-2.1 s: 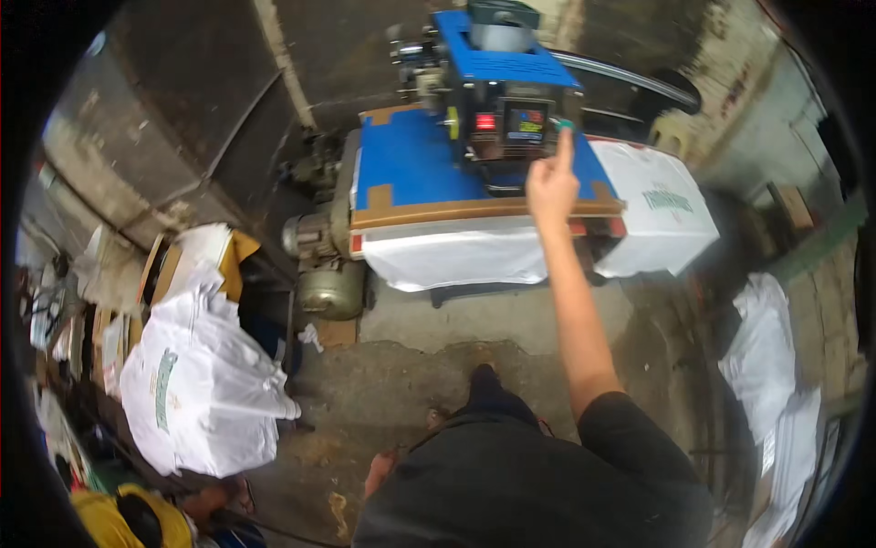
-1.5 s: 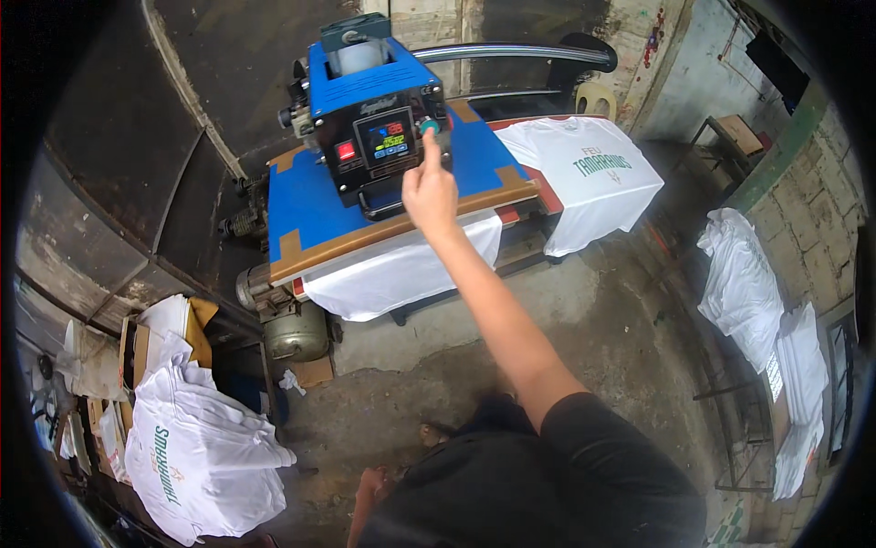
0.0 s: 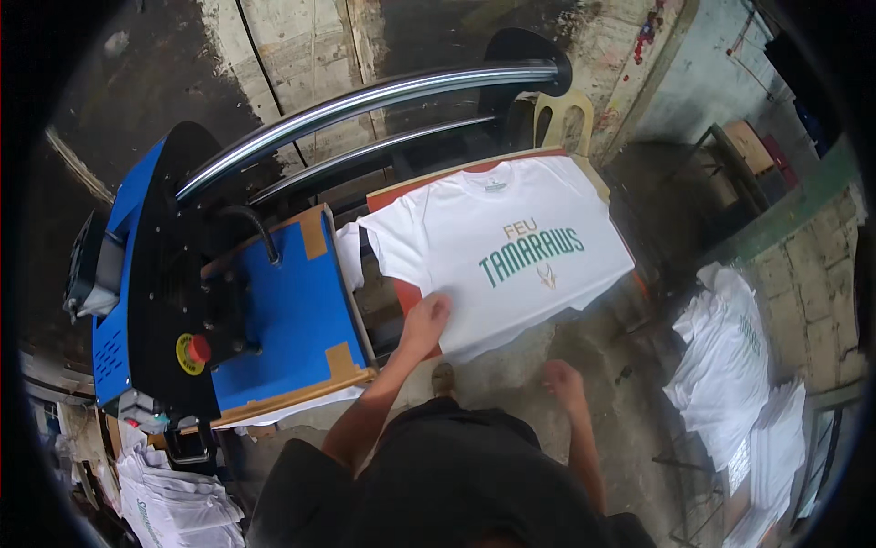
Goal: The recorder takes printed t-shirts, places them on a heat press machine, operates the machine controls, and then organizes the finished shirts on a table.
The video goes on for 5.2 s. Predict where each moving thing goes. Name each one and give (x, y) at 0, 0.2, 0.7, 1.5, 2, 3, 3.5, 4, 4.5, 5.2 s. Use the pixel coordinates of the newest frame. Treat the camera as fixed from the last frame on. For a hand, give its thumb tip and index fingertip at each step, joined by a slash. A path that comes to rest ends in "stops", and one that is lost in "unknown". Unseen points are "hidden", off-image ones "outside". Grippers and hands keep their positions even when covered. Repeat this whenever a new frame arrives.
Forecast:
white FEU Tamaraws t-shirt: (520, 253) (520, 257) (510, 267) (517, 423) outside hidden outside hidden outside outside
left hand: (450, 314)/(452, 303) (421, 301)/(419, 301) (469, 353)/(457, 354) outside/(515, 539) outside unknown
right hand: (550, 374)/(546, 368) (612, 326)/(610, 319) (604, 306)/(598, 304) (591, 346)/(571, 343) outside unknown

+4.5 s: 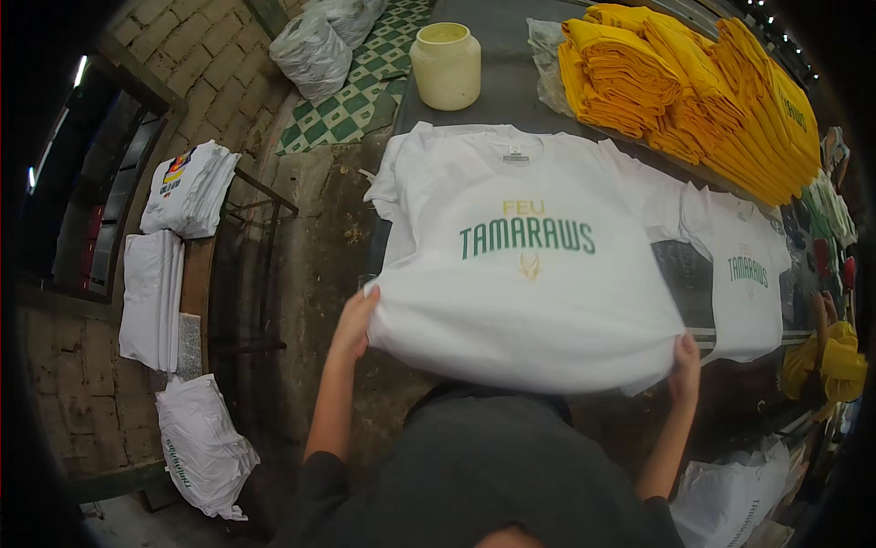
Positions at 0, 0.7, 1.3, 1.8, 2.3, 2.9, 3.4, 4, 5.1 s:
white FEU Tamaraws t-shirt: (523, 253) (509, 256) (497, 269) (498, 264) (495, 284) (399, 395) (458, 268) (444, 257) (444, 257)
white FEU Tamaraws t-shirt: hidden hidden hidden hidden (501, 188) (532, 249) (612, 370) (676, 503) (770, 394)
left hand: (376, 286)/(387, 283) (505, 186)/(509, 169) (485, 150)/(484, 141) (475, 160)/(476, 144) (505, 279)/(513, 272) (212, 395)/(214, 381) (588, 162)/(595, 143) (695, 485)/(697, 477) (767, 343)/(766, 332)
right hand: (678, 336)/(670, 324) (633, 316)/(637, 318) (652, 255)/(652, 251) (577, 142)/(577, 136) (573, 153)/(574, 144) (662, 227)/(664, 211) unknown

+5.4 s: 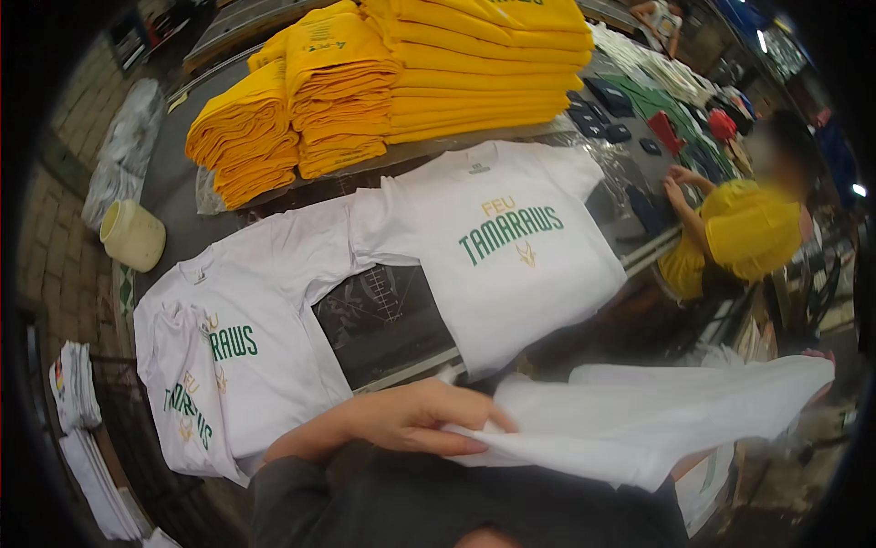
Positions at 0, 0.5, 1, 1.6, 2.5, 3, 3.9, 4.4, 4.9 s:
white FEU Tamaraws t-shirt: (182, 404) (182, 404) (182, 404) (182, 404) (182, 404) (195, 426) (148, 540) hidden hidden
white FEU Tamaraws t-shirt: (637, 418) (519, 232) (499, 245) (508, 236) (476, 261) stops
left hand: (474, 443)/(473, 434) (385, 177)/(376, 179) (393, 185)/(387, 178) (499, 368)/(487, 382) (316, 532)/(316, 525) (187, 499)/(185, 492) (135, 547)/(129, 543) (127, 523)/(120, 520) (93, 503)/(92, 500)
right hand: (816, 356)/(821, 349) (602, 121)/(601, 117) (547, 151)/(550, 149) (610, 259)/(613, 250) (377, 330)/(374, 326) (193, 343)/(201, 324) (242, 536)/(233, 519) outside outside

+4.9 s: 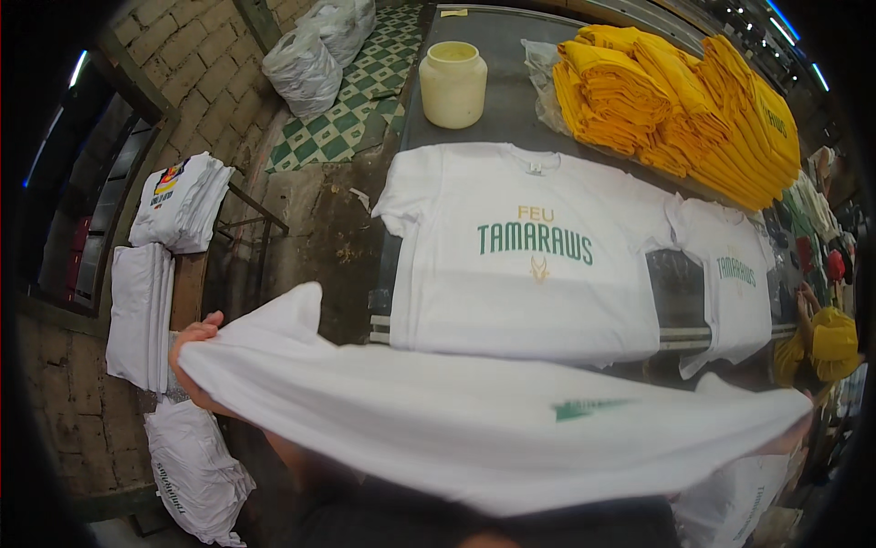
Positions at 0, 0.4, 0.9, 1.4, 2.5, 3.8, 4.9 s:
white FEU Tamaraws t-shirt: (486, 418) (551, 253) (532, 271) (522, 251) (577, 306) stops
white FEU Tamaraws t-shirt: (192, 470) (192, 470) (192, 470) (192, 470) (192, 470) (204, 485) outside
left hand: (210, 338)/(209, 332) (345, 130)/(345, 127) (404, 166)/(400, 165) (379, 159)/(371, 150) (378, 516)/(380, 511) (187, 517)/(181, 516) outside
right hand: (798, 400)/(807, 392) (736, 167)/(738, 162) (640, 178)/(644, 181) (529, 180)/(524, 162) (246, 483)/(241, 484) (205, 447)/(206, 446) outside

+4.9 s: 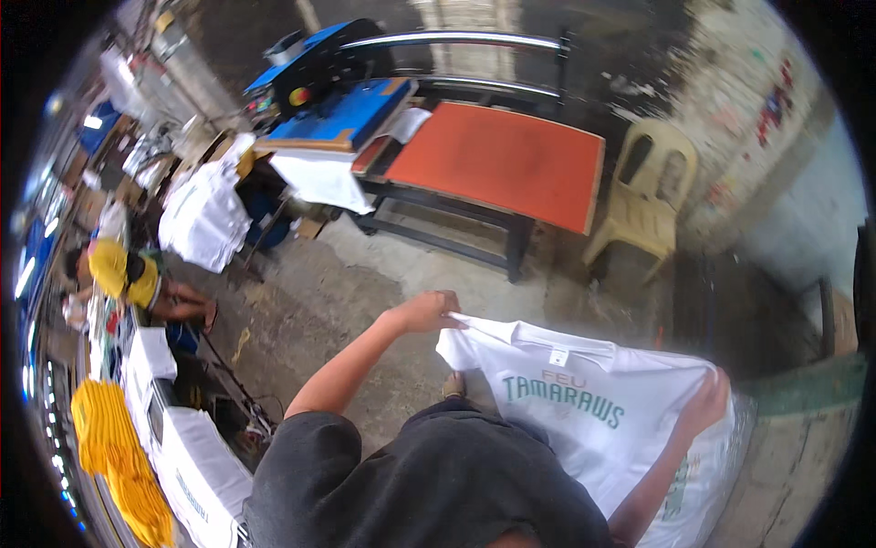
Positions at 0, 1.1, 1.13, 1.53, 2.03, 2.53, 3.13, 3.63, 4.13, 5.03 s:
white FEU Tamaraws t-shirt: (568, 408) (505, 150) (508, 153) (507, 194) (502, 190) (513, 193) (495, 218) stops
blue sliding heat press head: (322, 89) (322, 89) (322, 89) (322, 89) (322, 89) (322, 89) (322, 89) (306, 90) (331, 90) (450, 93)
left hand: (461, 327)/(456, 315) (425, 82)/(419, 80) (433, 86)/(428, 79) (430, 180)/(421, 180) (491, 162)/(493, 147) (490, 155)/(489, 140) (367, 239)/(359, 224) (336, 411)/(339, 416) (320, 344)/(322, 347) (412, 96)/(407, 85)
right hand: (706, 374)/(710, 369) (610, 104)/(619, 107) (603, 105)/(613, 106) (565, 197)/(573, 202) (507, 166)/(509, 148) (543, 147)/(548, 135) (306, 122)/(299, 111) (280, 132)/(286, 122) (299, 131)/(306, 123) (430, 145)/(428, 132)

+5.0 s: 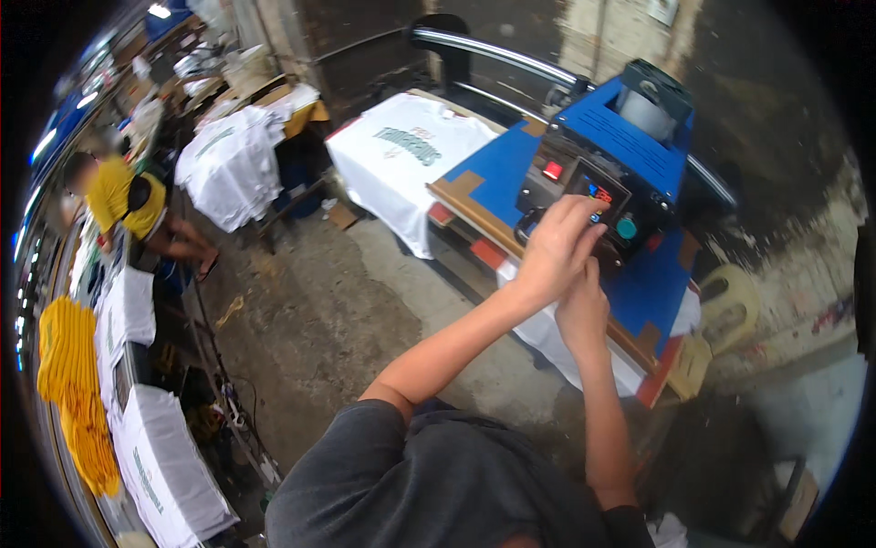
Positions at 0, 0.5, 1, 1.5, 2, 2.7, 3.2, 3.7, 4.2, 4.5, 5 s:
white FEU Tamaraws t-shirt: (404, 153) (404, 153) (404, 153) (404, 153) (399, 157) (256, 170) (211, 265) (111, 410) (96, 466) hidden (112, 472)
blue sliding heat press head: (600, 192) (644, 234) (645, 234) (647, 241) (647, 241) hidden hidden hidden hidden hidden hidden
left hand: (597, 227)/(601, 206) (685, 288)/(694, 280) (685, 294)/(693, 283) (349, 373)/(353, 362) (276, 398)/(276, 392) (270, 242)/(268, 243) (240, 330)/(249, 336) (127, 526)/(132, 521) unknown
right hand: (569, 283)/(573, 260) (624, 332)/(632, 307) (628, 328)/(635, 310) (524, 318)/(526, 304) (419, 231)/(437, 230) (266, 190)/(264, 187) (183, 197)/(182, 210) (113, 268)/(113, 274) (55, 389)/(59, 396) (46, 396)/(49, 403) (124, 405)/(130, 408)

